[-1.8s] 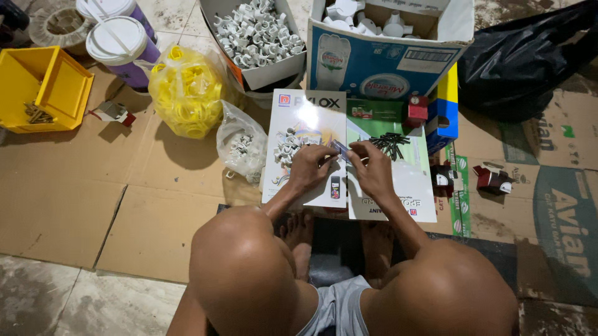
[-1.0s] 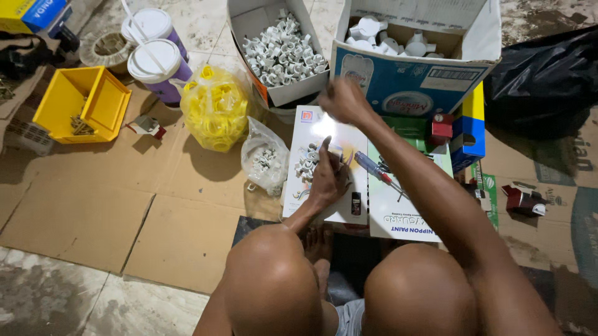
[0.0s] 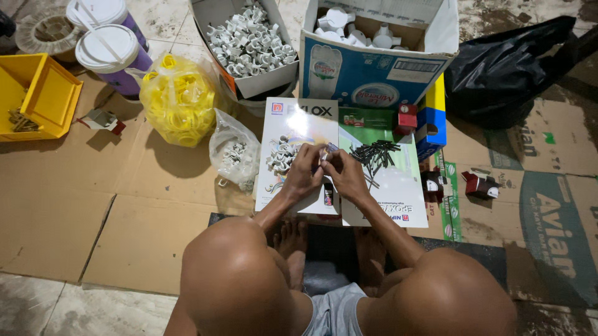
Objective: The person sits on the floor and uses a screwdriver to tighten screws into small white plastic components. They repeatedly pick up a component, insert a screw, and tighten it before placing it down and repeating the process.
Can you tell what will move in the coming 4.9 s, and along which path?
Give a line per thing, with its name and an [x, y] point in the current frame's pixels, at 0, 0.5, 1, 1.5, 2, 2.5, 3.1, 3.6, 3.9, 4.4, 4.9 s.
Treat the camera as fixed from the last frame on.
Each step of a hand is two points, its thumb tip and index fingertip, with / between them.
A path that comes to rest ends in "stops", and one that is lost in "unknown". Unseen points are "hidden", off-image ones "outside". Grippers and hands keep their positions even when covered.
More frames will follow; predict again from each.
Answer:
small white plastic clip: [323, 156] [327, 159] [327, 160] [327, 160] [332, 165] [333, 165] [334, 161] hidden hidden hidden hidden
left hand: [321, 167]/[327, 145] [324, 167]/[333, 154] [321, 172]/[331, 157] [326, 168]/[331, 154] [329, 166]/[330, 159] stops
right hand: [323, 164]/[326, 158] [350, 157]/[349, 151] [367, 162]/[369, 157] [375, 151]/[373, 147] [341, 157]/[335, 154] [340, 157]/[334, 154] [335, 154]/[335, 151] [336, 158]/[338, 157] [336, 159]/[338, 158] stops

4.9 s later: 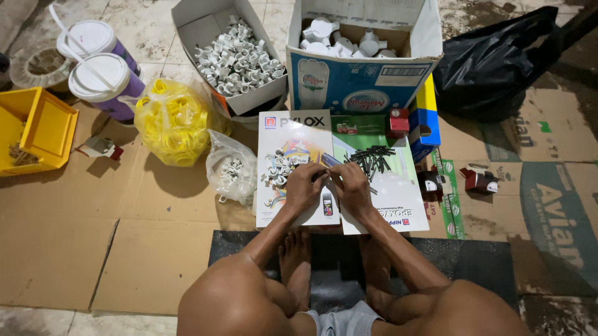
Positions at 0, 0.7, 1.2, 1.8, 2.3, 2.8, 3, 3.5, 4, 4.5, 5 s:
blue-handled screwdriver: [340, 167] [344, 171] [344, 167] [341, 173] [337, 182] [344, 171] [341, 176] [338, 180] [342, 177] stops
right hand: [330, 174]/[331, 174] [340, 181]/[351, 166] [348, 177]/[344, 164] [345, 183]/[339, 160] [343, 190]/[336, 170] [348, 180]/[342, 159] [343, 180]/[338, 162] [338, 185]/[337, 167] [339, 184]/[336, 165] [344, 175]/[340, 161] [343, 177]/[342, 169]

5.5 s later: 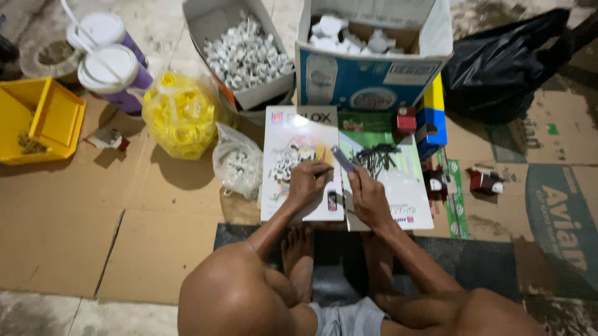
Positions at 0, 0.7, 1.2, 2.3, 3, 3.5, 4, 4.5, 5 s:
blue-handled screwdriver: [350, 168] [352, 168] [363, 170] stops
small white plastic clip: hidden hidden hidden [323, 174] [336, 172] [333, 175] [336, 173] stops
black screw: hidden hidden [387, 202] [387, 202] hidden hidden [346, 166] [336, 169] [335, 169]
left hand: [328, 173]/[332, 171] [329, 177]/[331, 153] [323, 171]/[326, 159] [313, 161]/[317, 159] [334, 176]/[333, 169] stops
right hand: [352, 171]/[349, 168] [345, 172]/[346, 159] [337, 157]/[337, 158] [322, 179]/[323, 168] [341, 181]/[338, 156] [382, 200]/[389, 205] [348, 165]/[344, 156] [339, 170]/[336, 165] [339, 174]/[339, 175]

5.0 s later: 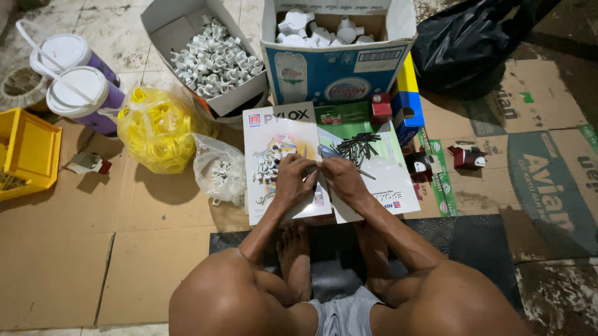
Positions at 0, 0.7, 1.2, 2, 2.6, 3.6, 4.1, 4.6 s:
blue-handled screwdriver: [343, 161] [339, 158] [330, 163] [332, 155] [333, 156] [344, 156] [351, 157] [351, 157]
left hand: [318, 173]/[316, 165] [316, 169]/[314, 170] [315, 170]/[313, 170] [315, 169]/[312, 173] [312, 170]/[312, 173] [315, 170]/[312, 152] [317, 171]/[313, 155] [301, 170]/[302, 165]
right hand: [321, 168]/[321, 169] [339, 165]/[347, 157] [336, 173]/[332, 155] [338, 168]/[333, 153] [338, 167]/[334, 154] [340, 159]/[341, 149] [319, 162]/[321, 163] [303, 135]/[305, 129]

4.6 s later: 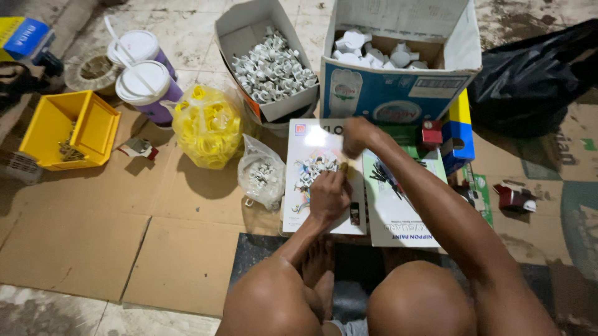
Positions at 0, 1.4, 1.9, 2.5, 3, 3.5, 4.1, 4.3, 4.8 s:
black screw: hidden hidden [376, 176] [366, 182] [359, 181] [353, 182] stops
left hand: [342, 186]/[344, 181] [355, 197]/[354, 182] [350, 189]/[359, 180] [355, 190]/[355, 194] [353, 189]/[352, 182] [354, 187]/[353, 174] [351, 189]/[354, 184] stops
right hand: [346, 152]/[348, 146] [408, 169]/[411, 164] [379, 173]/[381, 169] [368, 177]/[370, 173] [360, 179]/[360, 174] [359, 183]/[357, 181] [356, 182]/[360, 186] [357, 182]/[360, 183] [393, 181]/[402, 175]

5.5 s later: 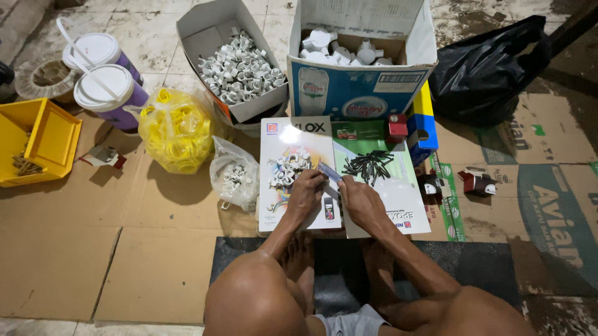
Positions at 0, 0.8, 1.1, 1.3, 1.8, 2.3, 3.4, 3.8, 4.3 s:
blue-handled screwdriver: [340, 182] [343, 170] [344, 171] [341, 171] [341, 181] [340, 182] [346, 178] stops
left hand: [325, 184]/[328, 183] [324, 183]/[327, 183] [324, 182]/[328, 184] [323, 184]/[325, 186] [322, 186]/[326, 186] [323, 184]/[329, 184] [320, 189]/[320, 189] [309, 175]/[305, 156] [316, 176]/[316, 169]
right hand: [339, 182]/[343, 183] [348, 174]/[340, 176] [349, 175]/[343, 178] [341, 175]/[342, 177] [340, 181]/[344, 187] [337, 181]/[341, 190] [315, 144]/[321, 146] [341, 151]/[343, 146] [371, 172]/[373, 167]

